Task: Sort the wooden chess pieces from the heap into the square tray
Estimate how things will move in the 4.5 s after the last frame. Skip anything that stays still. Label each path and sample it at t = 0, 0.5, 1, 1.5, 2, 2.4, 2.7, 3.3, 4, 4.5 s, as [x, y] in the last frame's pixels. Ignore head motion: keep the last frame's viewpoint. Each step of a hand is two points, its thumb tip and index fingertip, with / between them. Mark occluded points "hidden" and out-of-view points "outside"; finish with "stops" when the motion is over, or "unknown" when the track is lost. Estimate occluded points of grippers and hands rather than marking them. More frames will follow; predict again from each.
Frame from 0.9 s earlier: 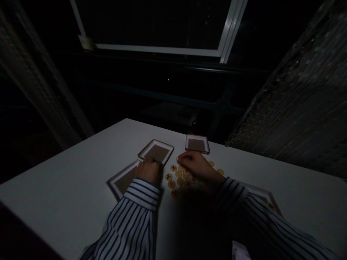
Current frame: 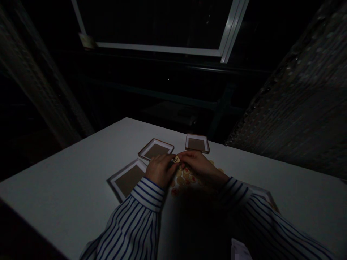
round wooden chess piece with dark character: [177, 160] [179, 160] [183, 163] [201, 173] [242, 189] [259, 183] [254, 189] [251, 189] [252, 190] [256, 194]
left hand: [177, 163]/[176, 157] [180, 164]/[178, 157] [187, 166]/[183, 159] [203, 176]/[196, 169] [248, 192]/[240, 186] [268, 185]/[258, 181] [261, 196]/[258, 191] [253, 198]/[249, 188] [254, 200]/[253, 193] [256, 199]/[257, 197]
right hand: [179, 157]/[175, 159] [190, 152]/[187, 155] [214, 153]/[207, 156] [245, 158]/[233, 159] [265, 172]/[253, 173] [280, 175]/[268, 175] [275, 181]/[262, 179] [263, 192]/[251, 188] [263, 197]/[251, 190] [271, 207]/[253, 193]

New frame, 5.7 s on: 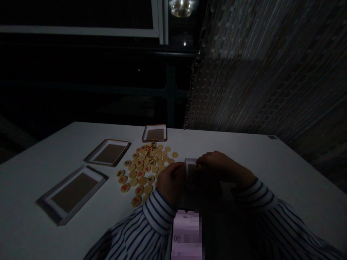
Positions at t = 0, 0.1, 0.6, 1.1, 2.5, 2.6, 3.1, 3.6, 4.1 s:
left hand: [184, 168]/[186, 165] [184, 168]/[186, 165] [184, 168]/[186, 166] [184, 169]/[186, 166] [155, 151]/[153, 148] [144, 148]/[142, 146] [134, 142]/[135, 141] [142, 144]/[145, 142] [146, 145]/[149, 145]
right hand: [202, 169]/[200, 166] [201, 169]/[200, 167] [200, 170]/[200, 168] [201, 171]/[200, 171] [215, 150]/[205, 147] [215, 150]/[205, 147] [183, 140]/[179, 140] [162, 138]/[166, 140] [162, 138]/[165, 138]

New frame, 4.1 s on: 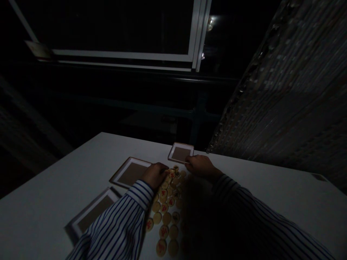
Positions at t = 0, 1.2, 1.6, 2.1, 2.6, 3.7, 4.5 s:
round wooden chess piece with dark character: hidden hidden hidden [179, 170] [178, 167] [179, 164] [195, 172]
left hand: [169, 171]/[171, 170] [167, 172]/[170, 173] [170, 172]/[173, 169] [170, 173]/[171, 171] [167, 173]/[169, 169] [160, 164]/[164, 159] [187, 172]/[189, 167]
right hand: [187, 165]/[188, 163] [174, 169]/[176, 171] [180, 169]/[177, 167] [183, 169]/[180, 167] [180, 169]/[178, 167] [180, 166]/[181, 163] [196, 178]/[193, 170]

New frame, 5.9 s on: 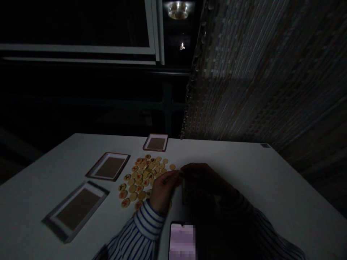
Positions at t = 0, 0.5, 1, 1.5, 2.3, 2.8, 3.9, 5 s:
right hand: [186, 178]/[181, 173] [185, 178]/[180, 176] [186, 178]/[181, 173] [187, 177]/[181, 174] [186, 178]/[181, 174] [186, 178]/[180, 176] [186, 182]/[182, 180] [186, 192]/[188, 185]

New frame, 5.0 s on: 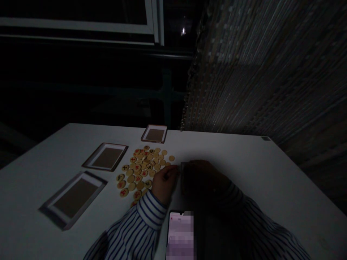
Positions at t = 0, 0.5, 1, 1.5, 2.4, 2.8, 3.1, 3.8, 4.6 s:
round wooden chess piece: hidden hidden hidden hidden hidden hidden [153, 162] [146, 164] [165, 153]
left hand: [177, 171]/[178, 168] [177, 171]/[179, 168] [177, 171]/[179, 168] [176, 169]/[176, 166] [125, 153]/[127, 150] [129, 159]/[131, 155] [132, 159]/[134, 156] [141, 163]/[144, 159] [136, 161]/[138, 159]
right hand: [186, 183]/[188, 176] [187, 180]/[187, 176] [187, 182]/[189, 177] [195, 161]/[189, 157] [171, 164]/[169, 161] [153, 162]/[156, 161] [152, 162]/[156, 161] [149, 168]/[149, 166] [166, 152]/[167, 150]

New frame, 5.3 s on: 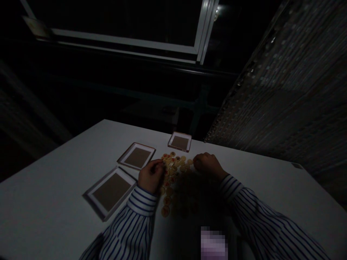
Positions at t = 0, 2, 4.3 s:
right hand: [195, 162]/[194, 162] [158, 163]/[157, 161] unknown

